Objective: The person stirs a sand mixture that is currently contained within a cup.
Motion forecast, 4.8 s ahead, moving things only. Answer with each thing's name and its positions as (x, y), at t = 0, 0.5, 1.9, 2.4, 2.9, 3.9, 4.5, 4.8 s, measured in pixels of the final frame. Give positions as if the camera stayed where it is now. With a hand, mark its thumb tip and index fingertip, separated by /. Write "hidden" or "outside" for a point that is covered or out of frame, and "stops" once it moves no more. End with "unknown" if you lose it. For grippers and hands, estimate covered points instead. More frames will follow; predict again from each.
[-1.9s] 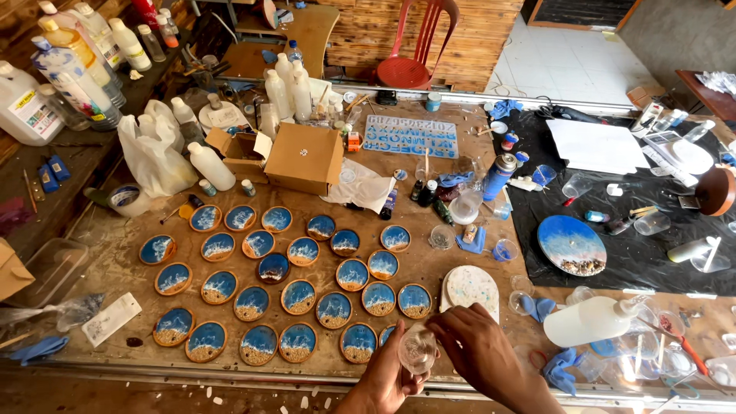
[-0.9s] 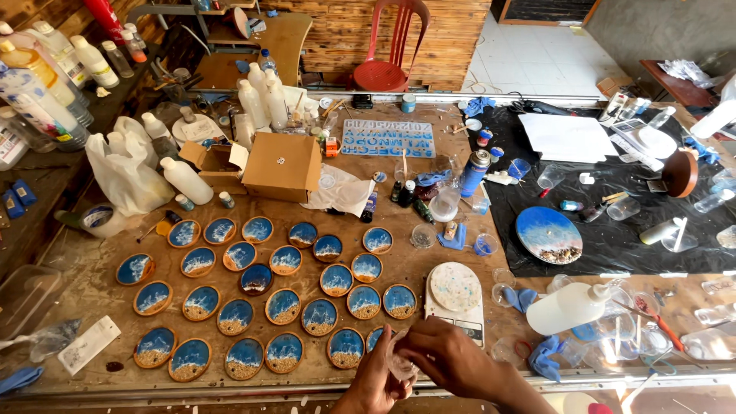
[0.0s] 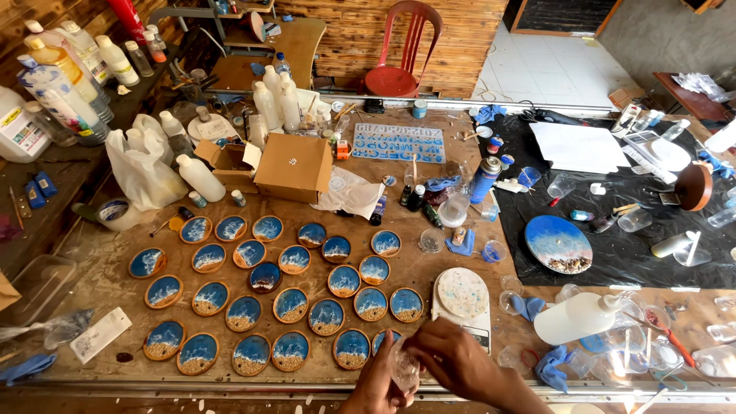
small clear plastic cup of sand mixture: (404, 366) (401, 354) (399, 353) (400, 356) (403, 357) (430, 359) (440, 376) (429, 371)
left hand: (387, 328)/(418, 361) (384, 320)/(408, 342) (380, 324)/(406, 342) (381, 326)/(411, 348) (384, 321)/(415, 350) (407, 330)/(434, 357) (413, 344)/(450, 370) (403, 341)/(441, 361)
right hand: (411, 354)/(409, 355) (413, 353)/(419, 363) (417, 340)/(427, 347) (404, 335)/(408, 339) (414, 355)/(420, 365) (449, 370)/(444, 373) (467, 356)/(470, 364) (457, 363)/(455, 365)

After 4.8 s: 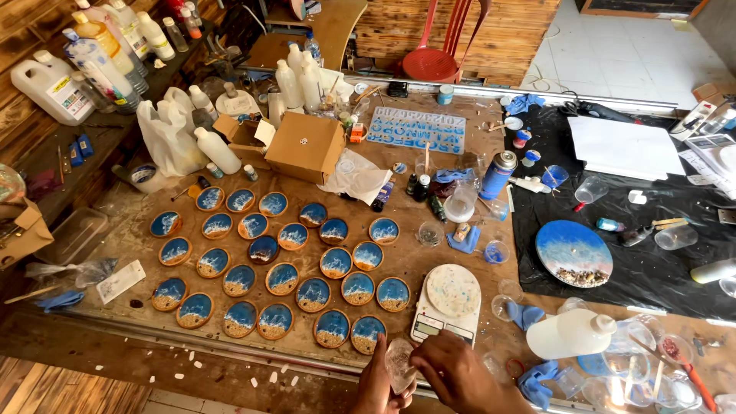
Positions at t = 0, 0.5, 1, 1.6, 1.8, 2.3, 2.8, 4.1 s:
small clear plastic cup of sand mixture: (400, 365) (370, 352) (367, 336) (375, 346) (374, 346) (372, 343) (379, 345) (368, 340)
left hand: (380, 331)/(415, 356) (352, 318)/(383, 347) (349, 303)/(375, 345) (359, 310)/(386, 345) (355, 310)/(390, 341) (355, 306)/(382, 341) (360, 305)/(386, 331) (363, 311)/(385, 335)
right hand: (414, 361)/(415, 363) (376, 331)/(382, 338) (353, 324)/(355, 324) (364, 333)/(369, 341) (371, 324)/(378, 334) (359, 327)/(364, 332) (365, 329)/(373, 338) (355, 331)/(358, 333)

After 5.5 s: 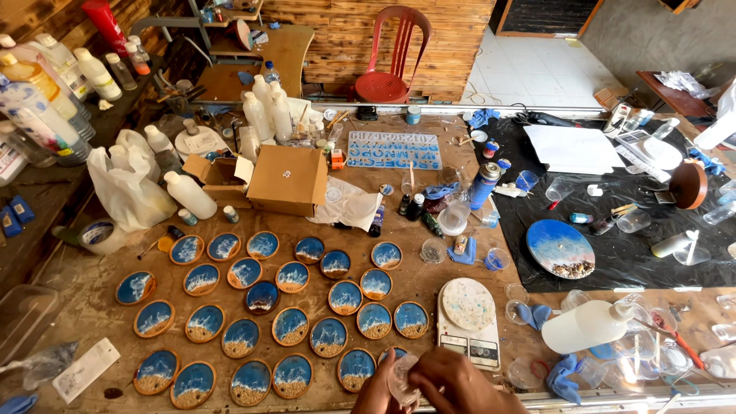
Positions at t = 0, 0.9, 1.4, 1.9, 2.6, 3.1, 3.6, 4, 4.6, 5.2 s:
wooden stirring stick: hidden hidden (416, 369) (418, 367) (420, 366) (419, 369) (418, 373) (422, 365) (420, 385) (422, 381)
left hand: (390, 346)/(415, 377) (395, 352)/(417, 367) (393, 350)/(418, 379) (396, 350)/(421, 377) (396, 347)/(423, 381) (393, 347)/(419, 377) (393, 347)/(421, 373) (393, 347)/(429, 381) (394, 346)/(419, 372) (389, 339)/(415, 367)
right hand: (415, 373)/(417, 378) (415, 377)/(419, 382) (422, 371)/(420, 371) (417, 378)/(416, 381) (424, 366)/(427, 371) (422, 377)/(417, 379) (428, 371)/(430, 378) (432, 362)/(427, 365) (429, 370)/(426, 373) (428, 365)/(425, 374)

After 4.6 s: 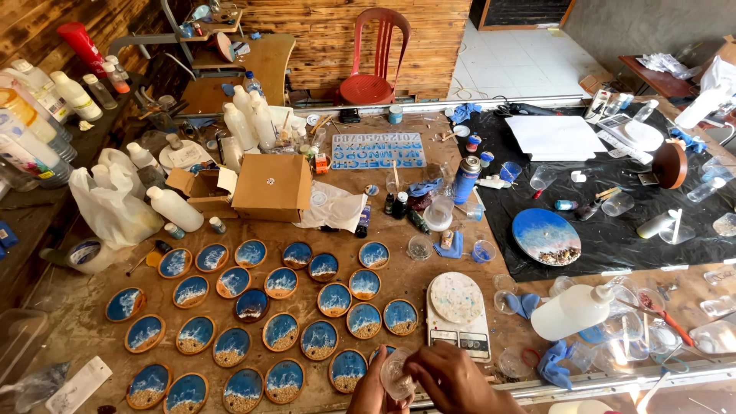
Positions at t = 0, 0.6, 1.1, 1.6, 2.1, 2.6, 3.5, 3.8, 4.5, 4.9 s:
small clear plastic cup of sand mixture: (398, 374) (394, 367) (393, 368) (393, 377) (396, 377) (400, 368) (417, 366) (413, 367) (427, 354) (438, 360)
wooden stirring stick: (406, 378) (407, 374) (398, 370) (404, 373) (409, 375) (412, 375) (437, 371) (441, 372) (454, 351) (446, 335)
left hand: (384, 343)/(411, 367) (379, 336)/(405, 362) (376, 340)/(401, 360) (376, 349)/(405, 371) (378, 350)/(412, 368) (385, 339)/(415, 352) (397, 342)/(423, 351) (392, 343)/(417, 347) (404, 330)/(434, 340) (412, 330)/(449, 346)
right hand: (413, 362)/(412, 366) (411, 357)/(410, 367) (405, 363)/(400, 364) (398, 362)/(398, 365) (406, 360)/(413, 367) (419, 358)/(417, 363) (439, 358)/(439, 364) (442, 358)/(443, 365) (455, 342)/(460, 347) (455, 327)/(448, 329)

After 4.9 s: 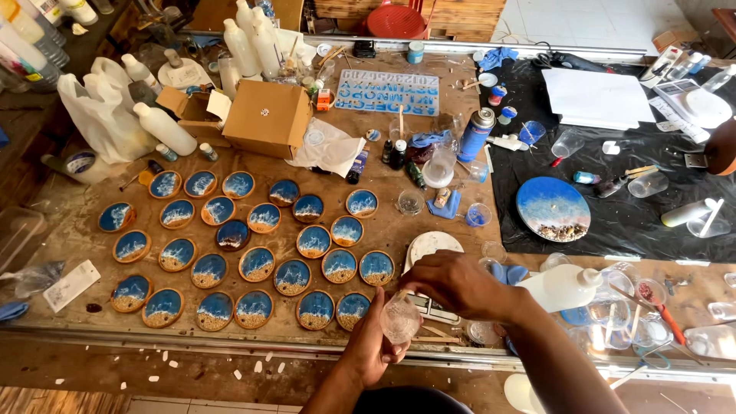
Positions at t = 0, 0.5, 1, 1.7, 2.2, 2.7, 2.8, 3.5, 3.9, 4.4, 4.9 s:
small clear plastic cup of sand mixture: (400, 319) (397, 315) (385, 310) (385, 315) (386, 314) (385, 314) (391, 323) (391, 318) (389, 315) (390, 314) (384, 306)
wooden stirring stick: (401, 297) (410, 307) (393, 322) hidden hidden hidden hidden (397, 301) (395, 323) (396, 306) (392, 298)
left hand: (379, 286)/(415, 307) (374, 286)/(410, 311) (356, 279)/(398, 295) (356, 281)/(392, 309) (356, 282)/(394, 306) (367, 284)/(394, 311) (380, 289)/(399, 314) (381, 291)/(398, 315) (377, 288)/(395, 315) (374, 290)/(396, 300) (366, 287)/(394, 280)
right hand: (410, 290)/(406, 292) (411, 301)/(415, 306) (395, 325)/(401, 330) (386, 310)/(386, 313) (389, 311)/(393, 315) (386, 314)/(387, 318) (383, 310)/(380, 313) (395, 301)/(397, 306) (396, 311)/(401, 321) (398, 302)/(408, 309) (402, 311)/(393, 300)

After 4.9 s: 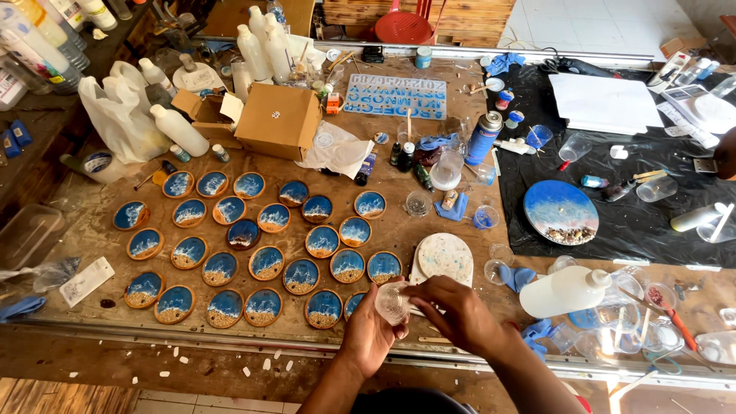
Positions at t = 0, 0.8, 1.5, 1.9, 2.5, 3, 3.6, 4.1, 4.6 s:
wooden stirring stick: (403, 293) (402, 306) (410, 296) (411, 301) (413, 307) (434, 304) (431, 300) (422, 300) (437, 299)
left hand: (375, 283)/(402, 278) (377, 280)/(406, 286) (387, 285)/(411, 289) (381, 287)/(411, 291) stops
right hand: (412, 306)/(403, 295) (408, 306)/(405, 305) (409, 301)/(411, 303) (407, 307)/(416, 312) (430, 321)/(417, 314) (460, 316)/(446, 309) (455, 282)/(446, 293) (453, 297)/(438, 293) (470, 304)/(456, 294)

